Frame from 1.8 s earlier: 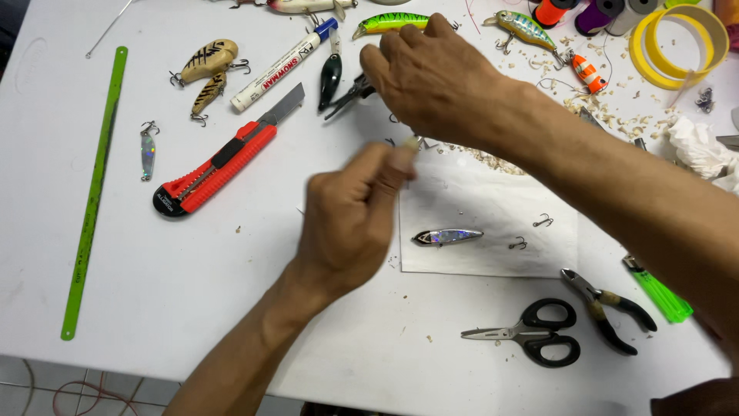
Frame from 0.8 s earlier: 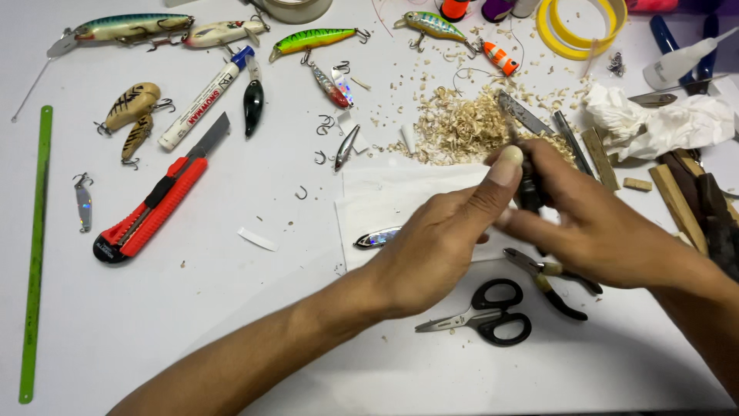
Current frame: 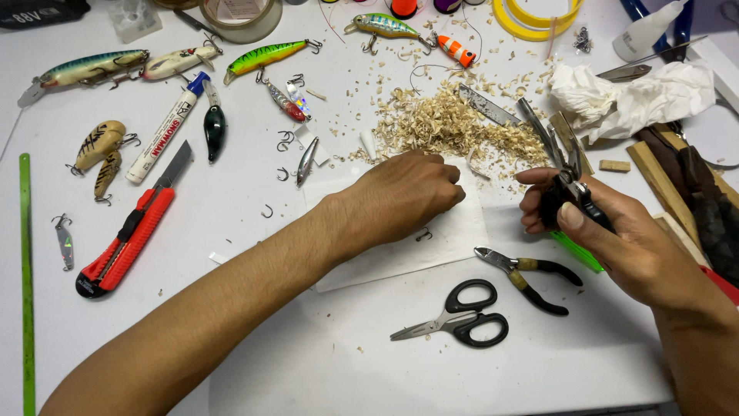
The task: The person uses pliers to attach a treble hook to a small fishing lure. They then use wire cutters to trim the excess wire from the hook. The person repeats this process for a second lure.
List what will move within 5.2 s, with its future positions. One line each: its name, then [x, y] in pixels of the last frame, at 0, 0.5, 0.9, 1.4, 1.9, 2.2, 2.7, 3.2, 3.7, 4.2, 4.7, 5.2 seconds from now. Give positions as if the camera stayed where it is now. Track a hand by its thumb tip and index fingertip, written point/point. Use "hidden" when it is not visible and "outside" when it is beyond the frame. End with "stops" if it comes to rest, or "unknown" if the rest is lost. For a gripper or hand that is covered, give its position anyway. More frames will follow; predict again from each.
black-handled split ring pliers: [570, 191] [574, 195] [576, 196] [565, 199] [558, 204] [550, 187] [538, 193] [530, 200] [519, 201] [513, 203] [516, 206] [517, 210]
small treble hook: [441, 211] [441, 211] [448, 218] [447, 218] [460, 212] hidden hidden hidden [455, 262] [453, 263] hidden hidden
left hand: [433, 198]/[432, 206] [424, 208]/[436, 213] [441, 226]/[435, 218] [433, 217]/[433, 219] [419, 213]/[436, 218] [460, 225]/[480, 235] [477, 252]/[481, 257] [452, 274]/[454, 267] [437, 265]/[435, 250] [432, 264]/[433, 252] [433, 282]/[448, 267] [441, 286]/[451, 268]
right hand: [563, 212]/[526, 182] [565, 220]/[529, 187] [565, 222]/[529, 185] [540, 225]/[520, 195] [529, 228]/[515, 206] [507, 226]/[512, 212] [497, 241]/[501, 220] [487, 255]/[488, 234] [476, 256]/[480, 233] [469, 255]/[474, 233] stops

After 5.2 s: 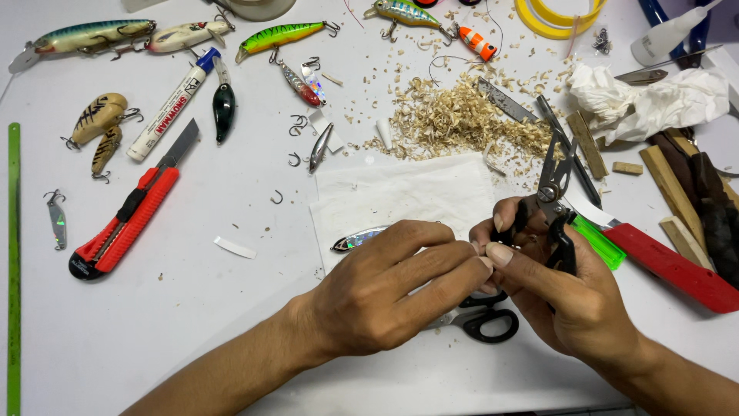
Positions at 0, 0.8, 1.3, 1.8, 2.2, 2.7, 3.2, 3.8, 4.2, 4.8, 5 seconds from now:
black-handled split ring pliers: [546, 205] [544, 205] [544, 206] [556, 206] [558, 206] [565, 233] [494, 292] [521, 254] [512, 274] [479, 297] [479, 292]
small treble hook: hidden hidden hidden [487, 256] [487, 255] [455, 233] [443, 232] [432, 224] [432, 226] [442, 239] [445, 241]
left hand: [474, 278]/[486, 260] [484, 295]/[479, 274] [462, 289]/[479, 269] [459, 267]/[473, 260] [458, 266]/[473, 258] [426, 244]/[434, 236] [412, 247]/[421, 236] [405, 236]/[411, 224] [404, 239]/[413, 226] [410, 252]/[425, 242] [414, 256]/[426, 245]
right hand: [495, 254]/[500, 232] [498, 257]/[499, 233] [498, 258]/[499, 234] [502, 251]/[508, 231] [502, 251]/[508, 229] [580, 256]/[502, 233] [505, 295]/[470, 337] [516, 284]/[520, 268] [495, 297]/[468, 295] [464, 311]/[451, 334] [464, 306]/[449, 329]

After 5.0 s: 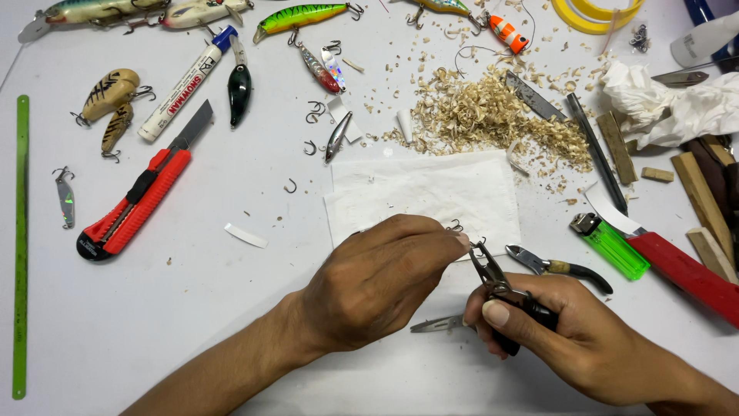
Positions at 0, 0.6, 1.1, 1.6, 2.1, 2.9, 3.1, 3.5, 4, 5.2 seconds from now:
black-handled split ring pliers: [503, 296] [505, 297] [508, 302] [508, 301] [506, 296] [507, 296] [506, 290] [505, 270] [498, 266] [489, 268]
small treble hook: [478, 243] [475, 250] [475, 255] [476, 257] [475, 252] [482, 254] [486, 250] [482, 239] [473, 232] [467, 232]
small silver holographic lure with black head: [384, 232] [384, 232] [384, 232] [384, 232] [384, 232] [384, 232] [387, 231] [390, 231] [424, 244] [429, 248]
left hand: [442, 256]/[458, 245] [444, 262]/[459, 253] [446, 273]/[462, 264] [448, 292]/[464, 275] [449, 276]/[463, 265] [449, 259]/[463, 254] [452, 251]/[456, 241] [411, 254]/[392, 220] [430, 248]/[428, 235] [439, 251]/[431, 241]
right hand: [487, 309]/[468, 331] [488, 309]/[476, 339] [491, 314]/[482, 348] [490, 313]/[501, 358] [489, 308]/[502, 355] [493, 304]/[510, 353] [489, 299]/[512, 345] [490, 280]/[520, 319] [481, 275]/[513, 309] [471, 276]/[497, 318]

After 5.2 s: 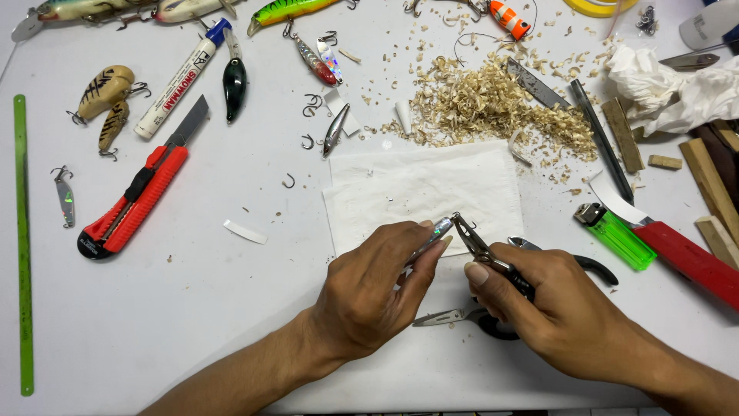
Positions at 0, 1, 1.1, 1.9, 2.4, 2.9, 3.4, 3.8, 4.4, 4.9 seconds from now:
black-handled split ring pliers: [491, 260] [487, 257] [486, 256] [486, 259] [489, 265] [490, 268] [487, 275] stops
small treble hook: [469, 223] [468, 218] [468, 217] [468, 221] [465, 224] [465, 227] [457, 235] stops
small silver holographic lure with black head: [428, 240] [420, 248] [419, 247] [426, 240] [426, 243] [420, 248] [422, 271] stops
left hand: [439, 243]/[430, 233] [440, 249]/[428, 226] [442, 249]/[428, 225] [431, 241]/[443, 211] [435, 245]/[449, 214] [437, 248]/[448, 214] [422, 245]/[441, 225] [407, 245]/[442, 229] [402, 251]/[441, 233] [418, 247]/[442, 232]
right hand: [473, 268]/[499, 311] [466, 263]/[490, 310] [466, 263]/[488, 306] [466, 267]/[493, 313] [471, 274]/[484, 324] [474, 276]/[481, 325] [469, 282]/[492, 335] [469, 282]/[492, 333] [468, 283]/[485, 331] [469, 281]/[480, 327]

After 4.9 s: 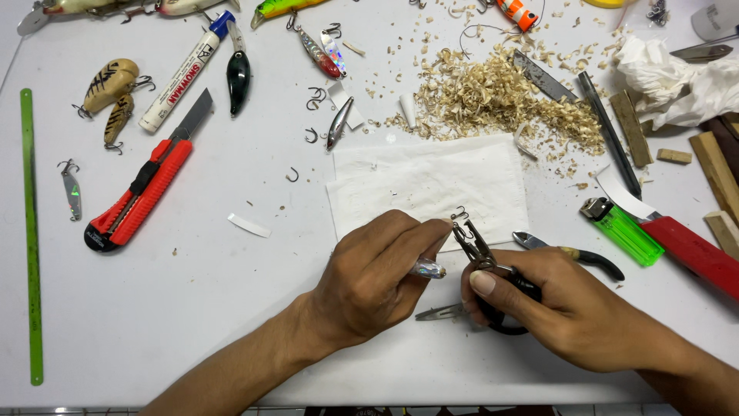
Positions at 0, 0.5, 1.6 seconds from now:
black-handled split ring pliers: [487, 268] [488, 272] [496, 283]
small silver holographic lure with black head: [425, 269] [421, 275] [413, 285]
right hand: [472, 276]/[483, 322] [474, 281]/[482, 331] [486, 294]/[488, 345]

